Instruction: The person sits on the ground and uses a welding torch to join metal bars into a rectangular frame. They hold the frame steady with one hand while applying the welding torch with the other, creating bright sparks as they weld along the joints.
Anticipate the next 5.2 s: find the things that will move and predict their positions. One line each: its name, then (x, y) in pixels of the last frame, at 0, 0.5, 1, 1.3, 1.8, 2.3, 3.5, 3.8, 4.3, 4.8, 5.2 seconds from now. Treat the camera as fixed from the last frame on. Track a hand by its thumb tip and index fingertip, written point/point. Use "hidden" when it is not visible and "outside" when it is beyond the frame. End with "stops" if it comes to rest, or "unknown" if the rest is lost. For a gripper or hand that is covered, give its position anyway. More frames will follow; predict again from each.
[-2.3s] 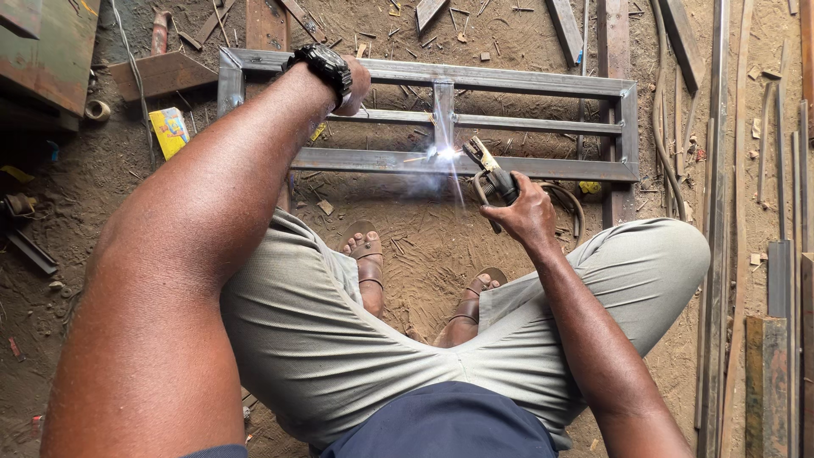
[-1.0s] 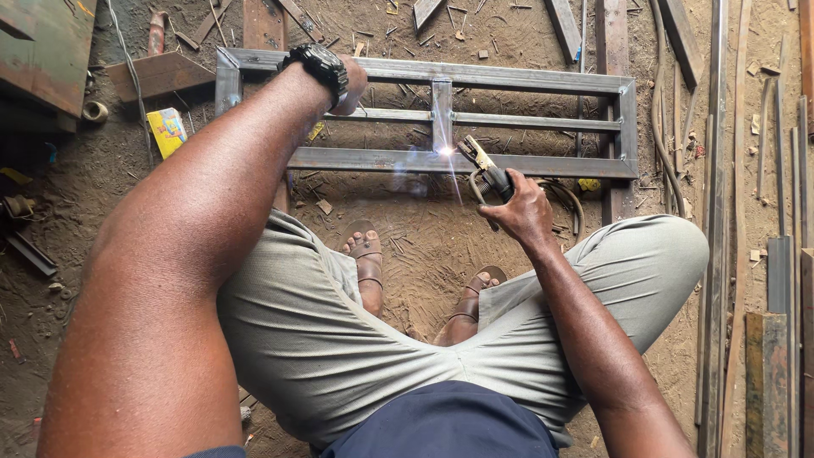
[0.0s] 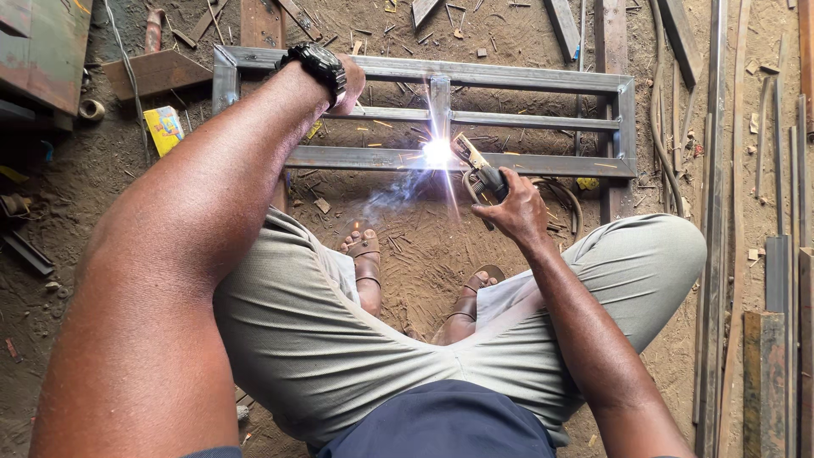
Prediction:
welding electrode holder: (483, 169) (485, 170) (487, 170) (486, 165) (480, 169) (477, 168) (479, 162) (477, 167) (487, 156) (668, 76) (721, 116)
thin spare welding rod: (361, 108) (361, 108) (361, 107) (362, 108) (362, 109) (362, 108) (362, 107) (360, 107) (348, 104) (337, 100) (328, 98)
left hand: (340, 101)/(337, 96) (340, 101)/(337, 93) (340, 98)/(335, 95) (342, 92)/(336, 91) (342, 95)/(336, 90) (340, 99)/(338, 94) (341, 96)/(337, 92) (331, 96)/(328, 93) (342, 90)/(336, 88) (325, 85)/(324, 82) (293, 67)/(286, 68)
right hand: (475, 211)/(504, 169) (475, 209)/(505, 169) (478, 210)/(509, 169) (477, 207)/(508, 164) (474, 211)/(501, 167) (471, 212)/(498, 167) (473, 207)/(502, 162) (468, 208)/(495, 162) (478, 196)/(507, 151) (637, 135)/(701, 83) (686, 142)/(748, 112)

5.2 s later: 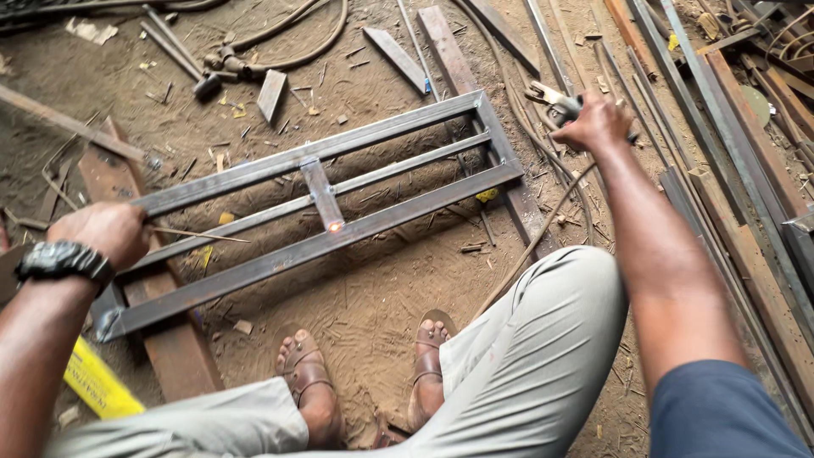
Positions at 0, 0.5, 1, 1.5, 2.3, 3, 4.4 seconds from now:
welding electrode holder: (563, 104) (520, 94) (516, 100) (511, 99) stops
left hand: (144, 225)/(139, 227) (146, 239)/(132, 259) (157, 219)/(140, 233) (153, 229)/(145, 238) (154, 229)/(149, 240) stops
right hand: (547, 135)/(582, 93) (509, 115)/(532, 95) (503, 126)/(531, 99) (496, 128)/(526, 95) (497, 134)/(512, 96) (496, 123)/(518, 93) (496, 128)/(526, 95)

